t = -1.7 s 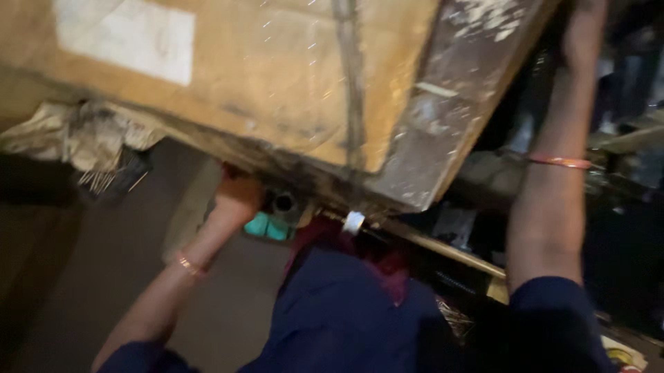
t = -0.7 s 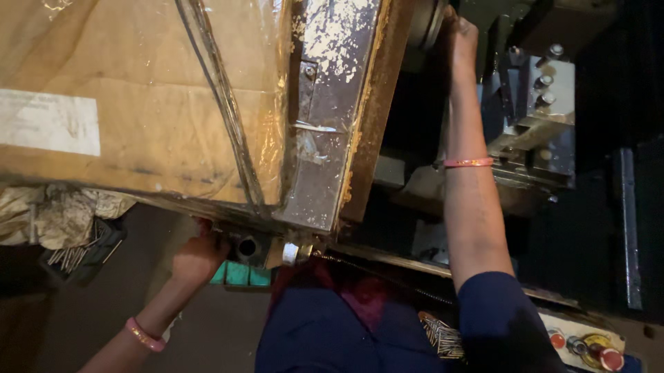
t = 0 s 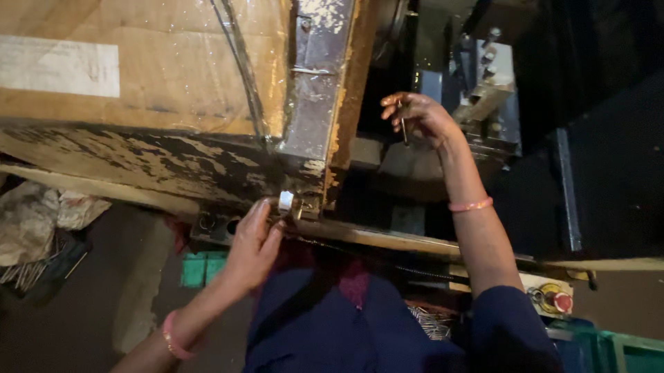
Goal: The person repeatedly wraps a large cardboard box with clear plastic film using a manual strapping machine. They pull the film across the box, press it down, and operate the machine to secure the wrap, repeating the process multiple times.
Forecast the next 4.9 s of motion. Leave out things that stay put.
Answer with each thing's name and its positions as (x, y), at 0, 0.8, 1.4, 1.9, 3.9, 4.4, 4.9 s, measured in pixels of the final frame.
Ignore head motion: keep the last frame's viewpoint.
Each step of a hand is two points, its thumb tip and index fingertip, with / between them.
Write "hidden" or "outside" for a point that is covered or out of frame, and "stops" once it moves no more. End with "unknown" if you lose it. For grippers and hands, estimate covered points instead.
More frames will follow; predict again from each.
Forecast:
sliding machine door covered with cardboard and plastic film: (176, 114) (294, 153) (429, 205) (450, 200) (456, 210) stops
thin steel pin: (403, 124) (476, 232) (517, 292) (575, 338) hidden hidden hidden
left hand: (277, 226)/(272, 211) (328, 238)/(280, 207) (516, 313)/(497, 247) (567, 315)/(566, 254) unknown
right hand: (399, 111)/(385, 102) (471, 238)/(470, 238) (506, 296)/(520, 298) (631, 325)/(562, 311) (468, 173)/(470, 173) unknown

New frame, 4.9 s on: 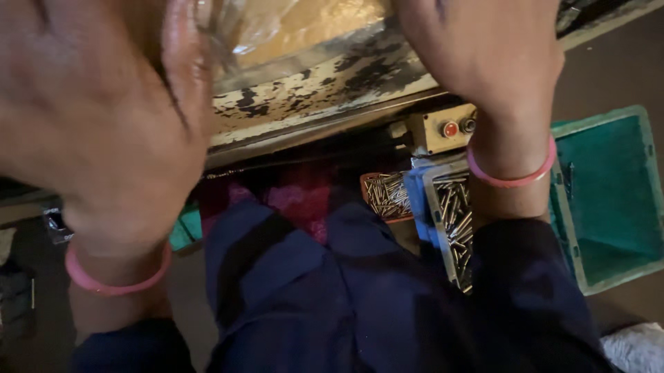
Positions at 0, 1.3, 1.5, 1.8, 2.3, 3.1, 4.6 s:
left hand: (149, 79)/(66, 13) (193, 40)/outside (195, 34)/outside (199, 24)/outside outside (210, 1)/outside (220, 98)/(171, 44)

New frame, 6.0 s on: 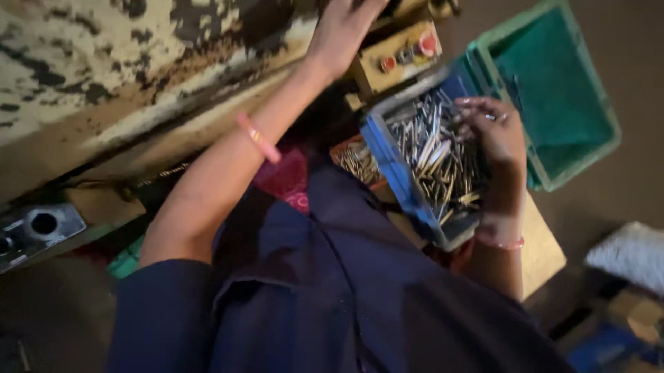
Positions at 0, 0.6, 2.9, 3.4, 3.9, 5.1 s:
sliding machine door covered with cardboard and plastic film: hidden outside outside outside outside (63, 32)
thin steel pin: (483, 115) outside hidden hidden hidden hidden
right hand: (467, 113)/(460, 103) outside unknown

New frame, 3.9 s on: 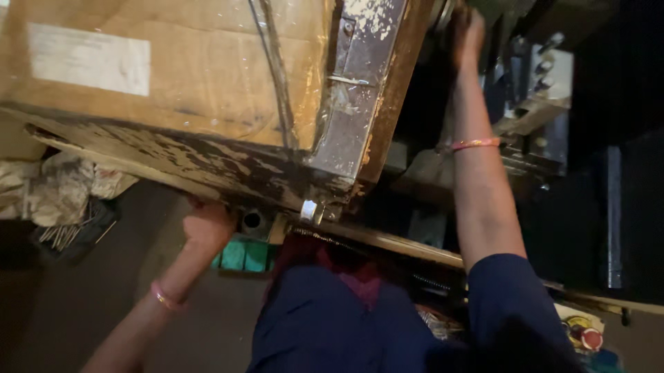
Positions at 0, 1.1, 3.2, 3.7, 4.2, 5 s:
sliding machine door covered with cardboard and plastic film: (207, 109) (375, 186) (492, 236) stops
left hand: (235, 207)/(217, 207) (395, 281)/(359, 225) (399, 180)/(407, 122) (433, 203)/(444, 144) (449, 205)/(450, 151) (473, 202)/(465, 161)
right hand: outside (532, 300)/(540, 299) unknown

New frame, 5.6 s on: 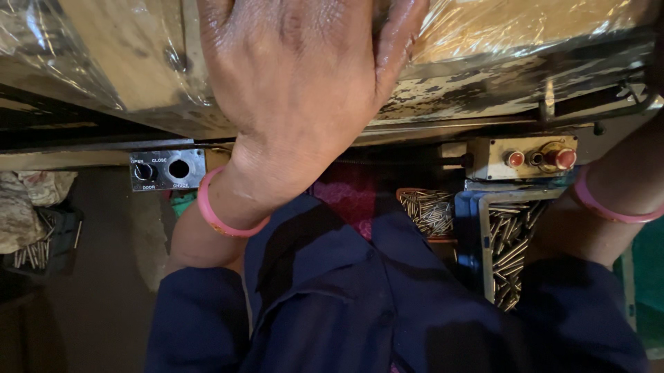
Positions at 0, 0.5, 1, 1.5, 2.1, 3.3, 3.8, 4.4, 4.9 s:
sliding machine door covered with cardboard and plastic film: (420, 57) (420, 57) (420, 57) (420, 57) (420, 57) (420, 57) (420, 57) (420, 57) (416, 109)
left hand: (401, 12)/outside (398, 12)/outside (392, 7)/outside (391, 9)/outside (389, 7)/outside (377, 3)/outside (344, 27)/outside (445, 119)/(437, 39) (541, 165)/(566, 114)

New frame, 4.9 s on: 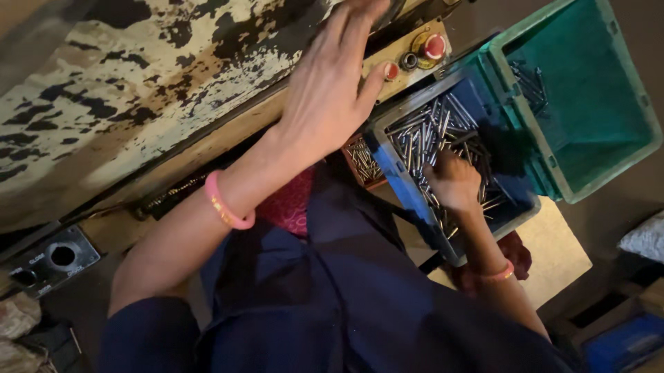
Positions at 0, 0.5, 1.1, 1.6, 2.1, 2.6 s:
sliding machine door covered with cardboard and plastic film: (166, 83) (157, 75) (150, 69) outside outside outside
thin steel pin: hidden hidden (490, 125) (343, 66) outside outside
right hand: (425, 168)/(440, 166) (422, 167)/(436, 141) (481, 123)/(477, 117) (362, 48)/(345, 52) outside outside

